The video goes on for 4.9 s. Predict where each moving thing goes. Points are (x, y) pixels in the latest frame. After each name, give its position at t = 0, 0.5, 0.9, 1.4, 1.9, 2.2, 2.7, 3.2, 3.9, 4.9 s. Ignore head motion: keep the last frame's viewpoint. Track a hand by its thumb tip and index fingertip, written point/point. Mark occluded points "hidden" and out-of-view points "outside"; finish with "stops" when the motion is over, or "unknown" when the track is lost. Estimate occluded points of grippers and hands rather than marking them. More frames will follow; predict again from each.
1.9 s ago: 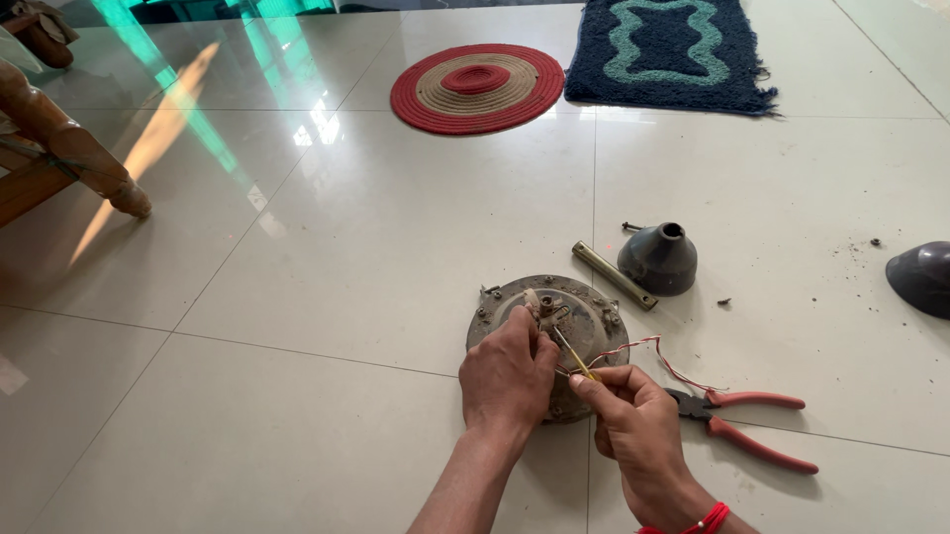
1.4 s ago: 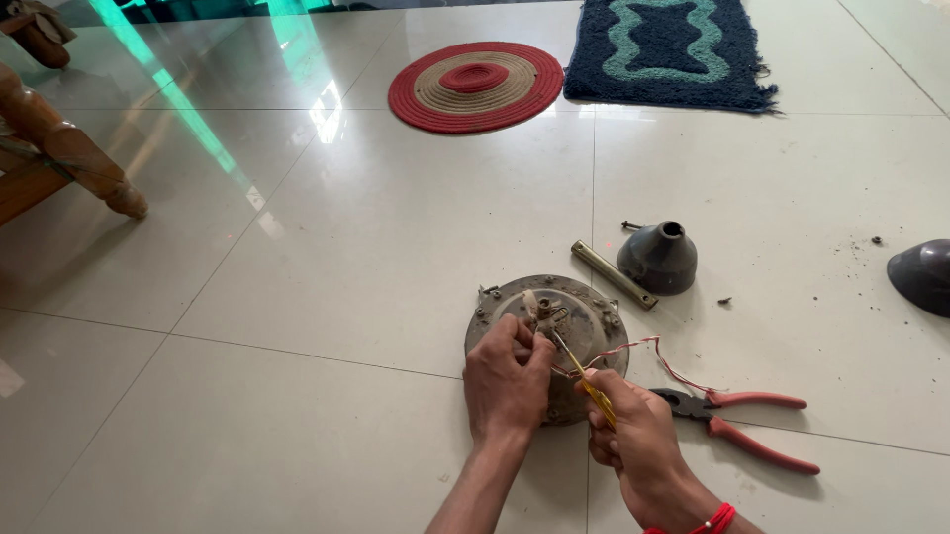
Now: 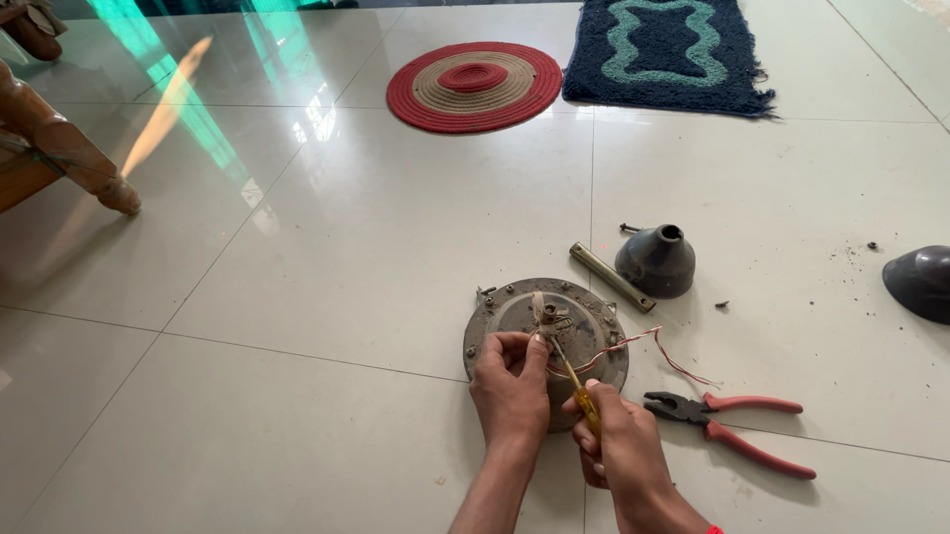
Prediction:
yellow-handled screwdriver: (580, 392) (575, 377) (580, 373) (583, 365) (586, 367) (589, 374) (593, 377) (585, 372) (591, 370) (592, 362)
left hand: (536, 336)/(533, 347) (538, 336)/(538, 346) (543, 335)/(543, 346) (545, 337)/(547, 349) (546, 337)/(549, 349) (547, 336)/(549, 348) (548, 336)/(549, 350) (547, 338)/(550, 354) stops
right hand: (597, 380)/(572, 409) (571, 386)/(573, 406) (573, 381)/(574, 403) (594, 364)/(574, 402) (593, 370)/(581, 402) (574, 374)/(591, 386) (576, 374)/(598, 379) (594, 370)/(577, 401) (586, 376)/(598, 384) (593, 376)/(590, 392)

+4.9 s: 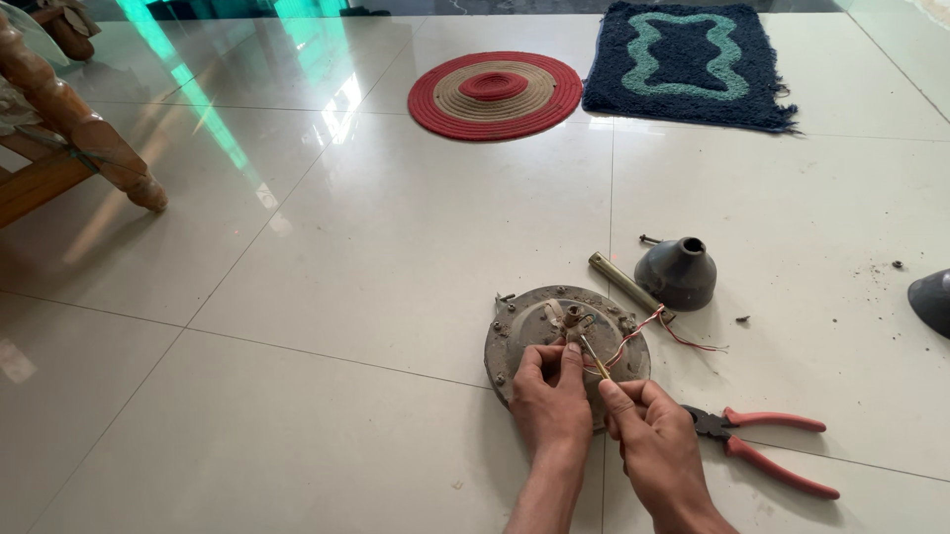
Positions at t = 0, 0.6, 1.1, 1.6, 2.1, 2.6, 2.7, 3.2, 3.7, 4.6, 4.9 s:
yellow-handled screwdriver: (606, 372) (603, 382) (607, 380) (611, 381) (610, 380) (611, 381) (612, 378) (611, 368) (614, 383) (606, 394) (601, 385)
right hand: (607, 386)/(603, 403) (600, 388)/(602, 405) (623, 372)/(602, 411) (605, 388)/(607, 402) (625, 368)/(603, 413) (601, 383)/(630, 403) (601, 382)/(628, 403) (617, 368)/(619, 404) (626, 383)/(628, 408) (622, 383)/(602, 408) (611, 381)/(613, 410)

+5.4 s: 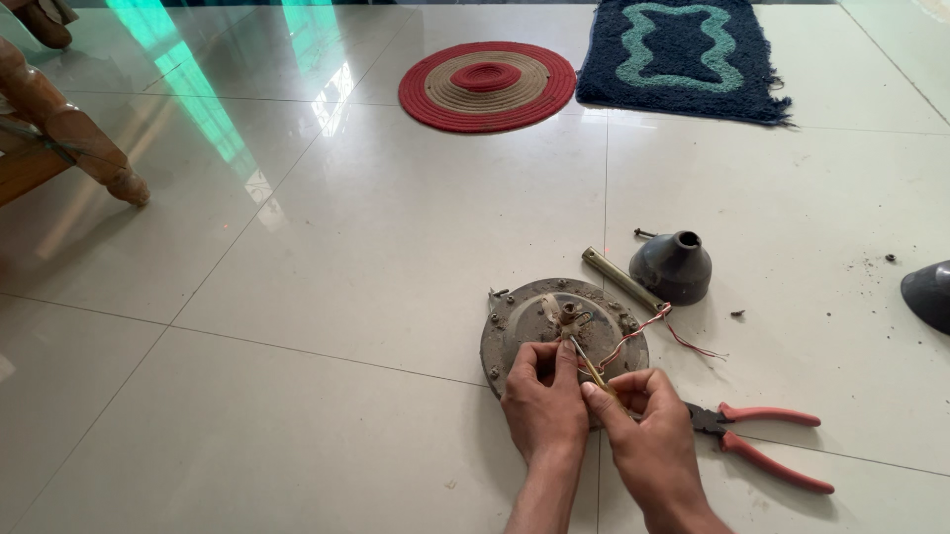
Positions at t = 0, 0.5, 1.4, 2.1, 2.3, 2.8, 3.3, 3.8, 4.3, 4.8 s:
left hand: (564, 343)/(564, 362) (560, 341)/(543, 328) (561, 331)/(586, 285) (539, 333)/(571, 289) (539, 335)/(571, 289) (545, 335)/(572, 293) (552, 339)/(577, 297) (557, 335)/(588, 294) stops
right hand: (593, 385)/(611, 387) (614, 380)/(604, 404) (611, 373)/(571, 381) (604, 370)/(568, 386) (593, 370)/(564, 390) (601, 367)/(574, 392) (588, 381)/(585, 392) (615, 372)/(593, 403) (599, 382)/(606, 362) (614, 381)/(586, 397)

